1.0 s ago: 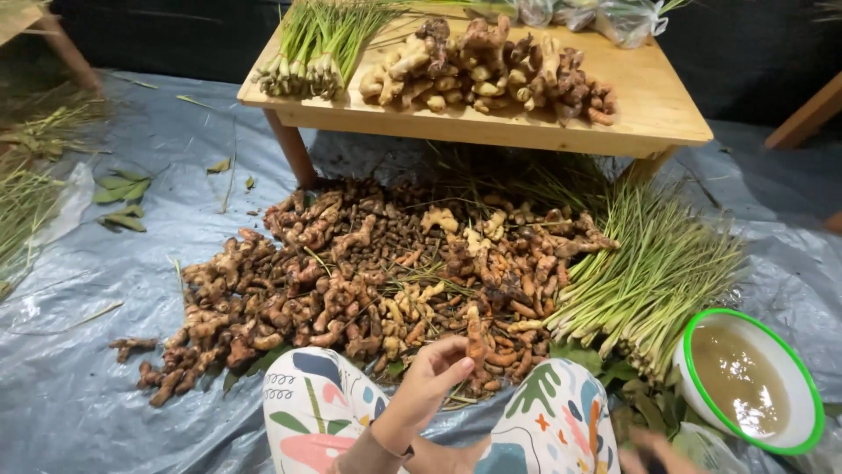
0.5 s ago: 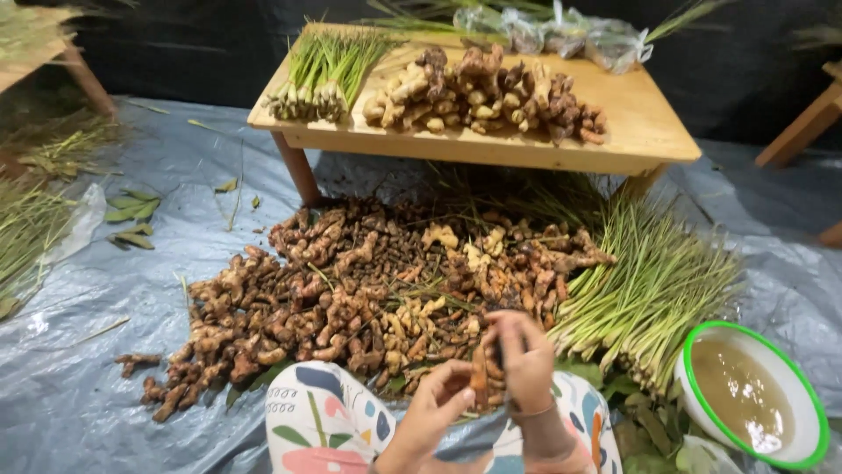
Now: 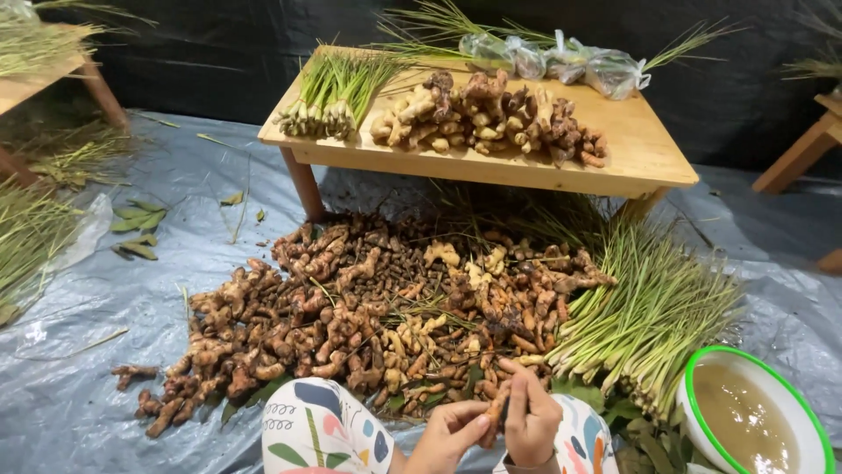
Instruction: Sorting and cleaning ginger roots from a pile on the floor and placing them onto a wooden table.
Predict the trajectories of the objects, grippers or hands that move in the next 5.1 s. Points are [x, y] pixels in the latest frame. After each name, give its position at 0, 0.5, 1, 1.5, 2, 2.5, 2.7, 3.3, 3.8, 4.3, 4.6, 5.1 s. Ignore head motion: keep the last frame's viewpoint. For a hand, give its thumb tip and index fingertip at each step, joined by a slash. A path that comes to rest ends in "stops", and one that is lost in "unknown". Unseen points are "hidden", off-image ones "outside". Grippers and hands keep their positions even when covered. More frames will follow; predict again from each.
small orange-brown ginger root: [495, 413] [493, 423] [500, 425] [502, 424] [504, 423] [490, 417] [485, 413] [503, 416] [516, 419] [498, 407] [498, 406] hidden
small black-handled knife: [505, 408] [501, 418] [508, 418] [518, 424] [529, 432] [508, 442] [515, 428] [525, 413] [530, 416] [521, 416] [509, 427] hidden
left hand: [485, 423]/[498, 409] [492, 431]/[498, 417] [488, 436]/[499, 420] [501, 437]/[509, 416] [503, 435]/[504, 410] [495, 433]/[497, 406] [487, 430]/[481, 387] [495, 421]/[504, 407] [503, 416]/[515, 415] [500, 423]/[502, 396] [502, 421]/[498, 391] [482, 414]/[484, 408]
right hand: [514, 382]/[504, 364] [511, 383]/[501, 384] [514, 383]/[504, 376] [510, 388]/[499, 393] [544, 391]/[521, 395] [514, 403]/[497, 397] [519, 394]/[498, 390] [516, 391]/[506, 384] [542, 386]/[527, 397] [531, 388]/[513, 376] [513, 391]/[499, 385] [491, 407]/[495, 404]

